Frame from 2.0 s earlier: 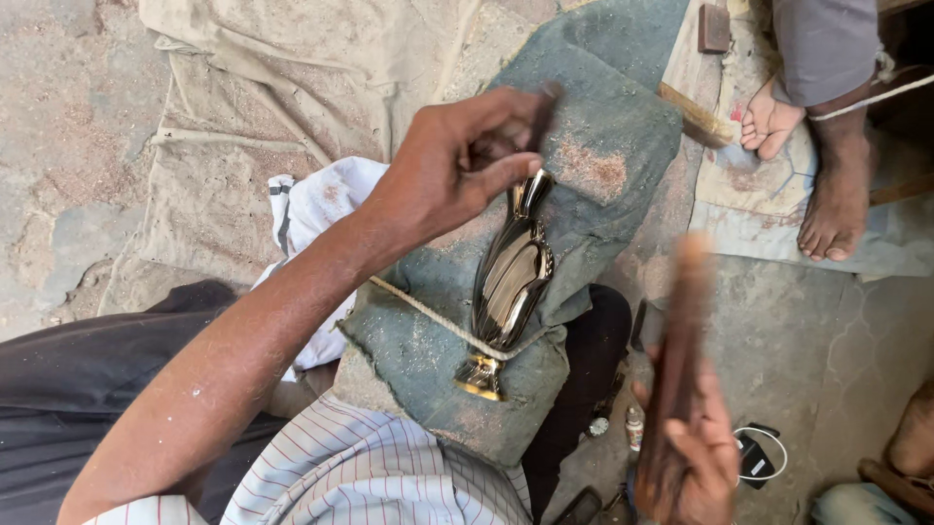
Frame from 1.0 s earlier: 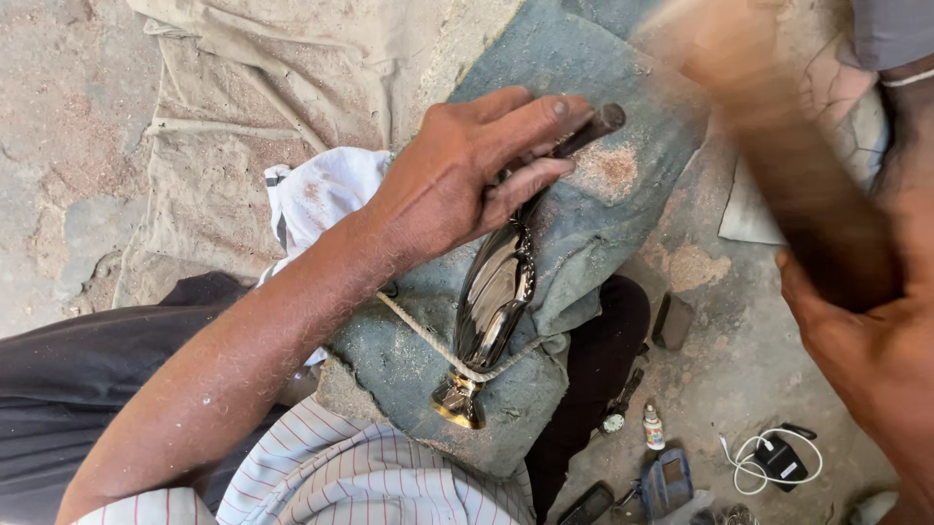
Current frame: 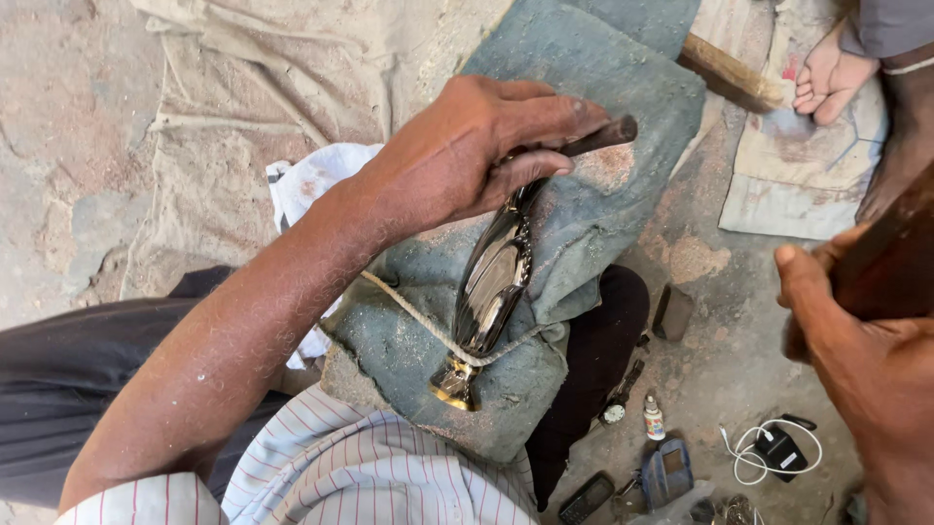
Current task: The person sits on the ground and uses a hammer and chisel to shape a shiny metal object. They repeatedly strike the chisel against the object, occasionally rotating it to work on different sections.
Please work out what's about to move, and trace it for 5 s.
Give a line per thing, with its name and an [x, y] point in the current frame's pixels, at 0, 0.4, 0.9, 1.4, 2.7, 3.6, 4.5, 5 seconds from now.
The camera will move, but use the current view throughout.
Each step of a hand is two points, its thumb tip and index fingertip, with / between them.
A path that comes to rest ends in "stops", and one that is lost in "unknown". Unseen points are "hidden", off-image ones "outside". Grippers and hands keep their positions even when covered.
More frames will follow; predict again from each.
wooden mallet stick: [887, 262] [740, 195] [882, 221] [895, 254] [930, 209] [824, 131] [679, 186] [821, 121]
dark metal chisel: [587, 143] [576, 143] [568, 124] [580, 141] [582, 143] [556, 145] [531, 156] [522, 149]
left hand: [574, 163]/[601, 106] [566, 165]/[588, 106] [556, 154]/[574, 91] [567, 169]/[588, 111] [568, 176]/[583, 110] [554, 184]/[565, 121] [529, 194]/[528, 130] [522, 191]/[526, 131]
right hand: [773, 270]/[812, 261] [774, 253]/[816, 245] [780, 245]/[818, 228] [799, 242]/[824, 246] [804, 246]/[846, 247] [804, 247]/[837, 249] [719, 238]/[736, 214] [739, 203]/[767, 173]

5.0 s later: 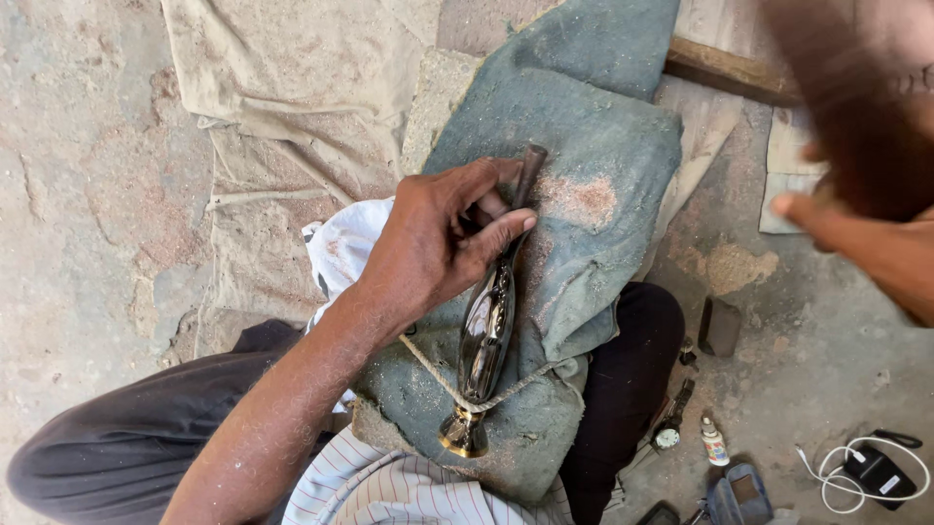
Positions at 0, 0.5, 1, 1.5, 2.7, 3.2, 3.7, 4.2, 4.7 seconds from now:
wooden mallet stick: [854, 109] [924, 349] [739, 201] [736, 212] outside outside [762, 265] [793, 262] [761, 266]
dark metal chisel: [524, 187] [523, 149] [556, 171] [557, 172] [540, 199] [539, 188] [553, 240] [552, 235] [564, 241]
left hand: [529, 227]/[526, 169] [536, 185]/[519, 153] [552, 205]/[569, 143] [557, 201]/[570, 148] [547, 241]/[540, 168] [545, 228]/[542, 155] [547, 256]/[549, 221] [543, 251]/[553, 215] [549, 261]/[558, 221]
right hand: [773, 206]/[801, 170] [885, 228]/[891, 227] [782, 305]/[816, 250] [774, 320]/[807, 284] [876, 350]/[931, 324] outside [846, 359]/[875, 339] [851, 367]/[882, 354] [854, 365]/[890, 351]

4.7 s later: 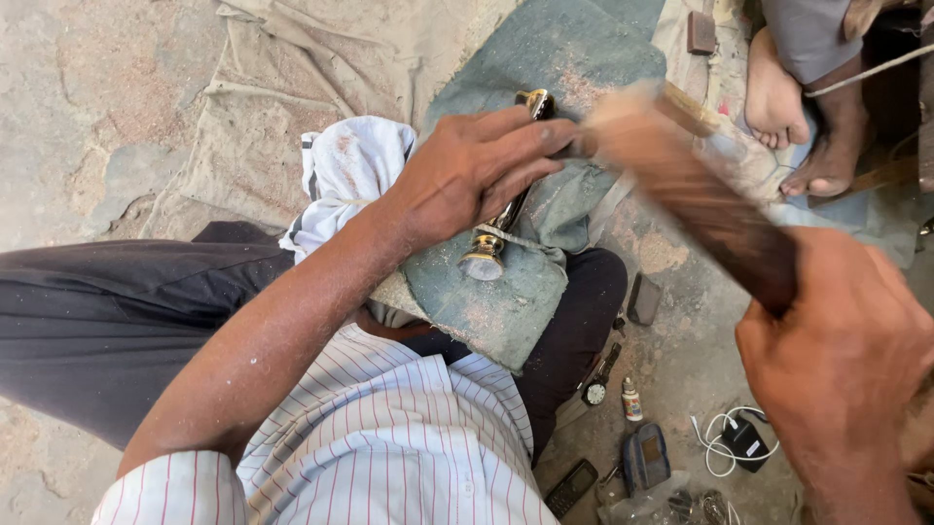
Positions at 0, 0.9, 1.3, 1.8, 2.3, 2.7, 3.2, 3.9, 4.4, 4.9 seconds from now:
wooden mallet stick: [700, 201] [743, 164] [804, 138] [738, 161] [738, 144] [845, 219] [839, 271] [726, 141] [832, 241] [683, 183]
dark metal chisel: [569, 147] [572, 132] [562, 126] [577, 139] [562, 129] [576, 139] [547, 119] [571, 139] [566, 136] [545, 153]
left hand: [552, 168]/[570, 125] [559, 160]/[579, 111] [555, 158]/[567, 99] [561, 162]/[580, 112] [555, 162]/[563, 102] [564, 170]/[582, 112] [552, 163]/[552, 84] [563, 171]/[573, 108] [557, 172]/[569, 107] [527, 184]/[553, 142]
right hand: [756, 278]/[782, 255] [771, 255]/[800, 237] [787, 228]/[796, 180] [777, 253]/[784, 230] [786, 195]/[809, 172] [810, 236]/[827, 235] [813, 234]/[856, 217] [779, 198]/[802, 166] [782, 206]/[804, 168] [747, 271]/[745, 240]

